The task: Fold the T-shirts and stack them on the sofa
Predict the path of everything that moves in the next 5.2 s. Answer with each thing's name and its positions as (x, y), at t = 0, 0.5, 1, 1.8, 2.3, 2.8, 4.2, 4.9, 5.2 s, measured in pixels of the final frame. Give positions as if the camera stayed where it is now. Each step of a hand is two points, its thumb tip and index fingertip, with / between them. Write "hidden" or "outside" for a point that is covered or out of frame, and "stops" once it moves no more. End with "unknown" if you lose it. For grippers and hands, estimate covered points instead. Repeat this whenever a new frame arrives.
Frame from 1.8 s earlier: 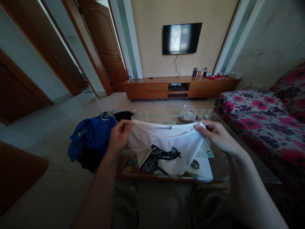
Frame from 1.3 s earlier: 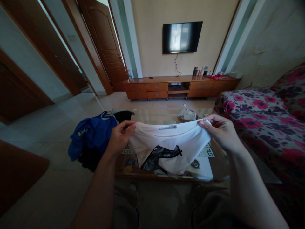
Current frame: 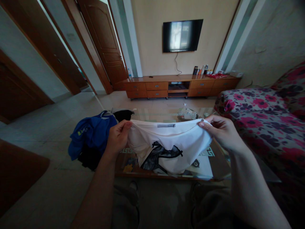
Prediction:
white T-shirt with dark graphic print: (165, 151) (165, 152) (165, 151) (164, 152) (163, 151) (162, 154) (168, 126) (174, 157) (175, 144)
left hand: (131, 123)/(132, 129) (138, 134)/(137, 131) (132, 126)/(132, 126) (126, 129)/(130, 123) (125, 124)/(128, 127) (118, 129)/(122, 124) unknown
right hand: (201, 124)/(202, 127) (202, 124)/(202, 128) (204, 122)/(202, 127) (204, 133)/(197, 130) (200, 127)/(200, 129) (222, 125)/(217, 122) unknown

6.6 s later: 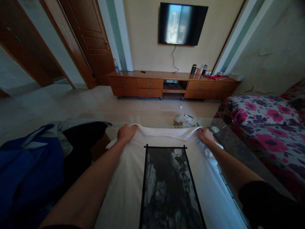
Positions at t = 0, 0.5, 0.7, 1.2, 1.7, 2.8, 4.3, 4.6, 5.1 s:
white T-shirt with dark graphic print: (169, 183) (168, 182) (168, 181) (168, 182) (168, 181) (167, 180) (171, 216) (170, 218) (169, 204)
left hand: (136, 126)/(130, 128) (141, 132)/(143, 133) (141, 132)/(141, 125) (146, 130)/(145, 124) (153, 132)/(150, 123) (156, 128)/(154, 122) (131, 223)/(131, 195) (113, 186)/(110, 175) (108, 167)/(105, 165)
right hand: (200, 128)/(199, 132) (187, 134)/(186, 135) (187, 132)/(187, 126) (182, 132)/(183, 126) (176, 130)/(177, 124) (169, 128)/(170, 123) (195, 211)/(196, 187) (207, 188)/(208, 176) (193, 182)/(193, 172)

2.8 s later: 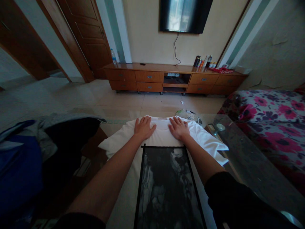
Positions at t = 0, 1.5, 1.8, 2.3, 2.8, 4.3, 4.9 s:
white T-shirt with dark graphic print: (167, 182) (171, 228) outside (168, 209) (168, 213) (169, 213) (169, 217)
left hand: (155, 125)/(152, 118) outside/(124, 202) (103, 193)/(101, 179) (100, 170)/(97, 167) (97, 164)/(94, 164) (86, 174)/(86, 169) (85, 189)/(89, 167)
right hand: (170, 125)/(171, 119) (199, 223)/(200, 194) (214, 197)/(214, 182) (197, 188)/(196, 177) stops

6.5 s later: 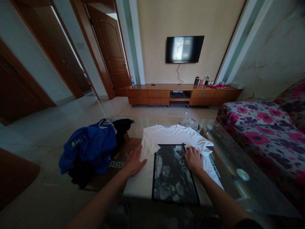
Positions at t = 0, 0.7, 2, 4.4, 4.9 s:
white T-shirt with dark graphic print: (173, 169) (168, 166) (166, 158) hidden hidden
left hand: (144, 160)/(142, 147) (135, 158)/(137, 156) (137, 156)/(141, 151) (162, 172)/(163, 159) (162, 173)/(164, 160)
right hand: (186, 153)/(188, 149) (151, 132)/(149, 129) (145, 128)/(144, 126) unknown

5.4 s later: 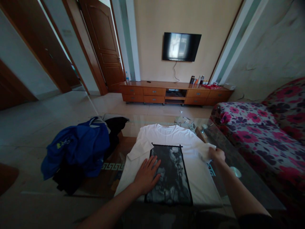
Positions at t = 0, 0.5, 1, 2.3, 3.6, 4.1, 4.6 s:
right hand: (210, 146)/(211, 148) (186, 155)/(183, 152) (190, 149)/(189, 149) (205, 163)/(203, 160) (188, 128)/(187, 127) unknown

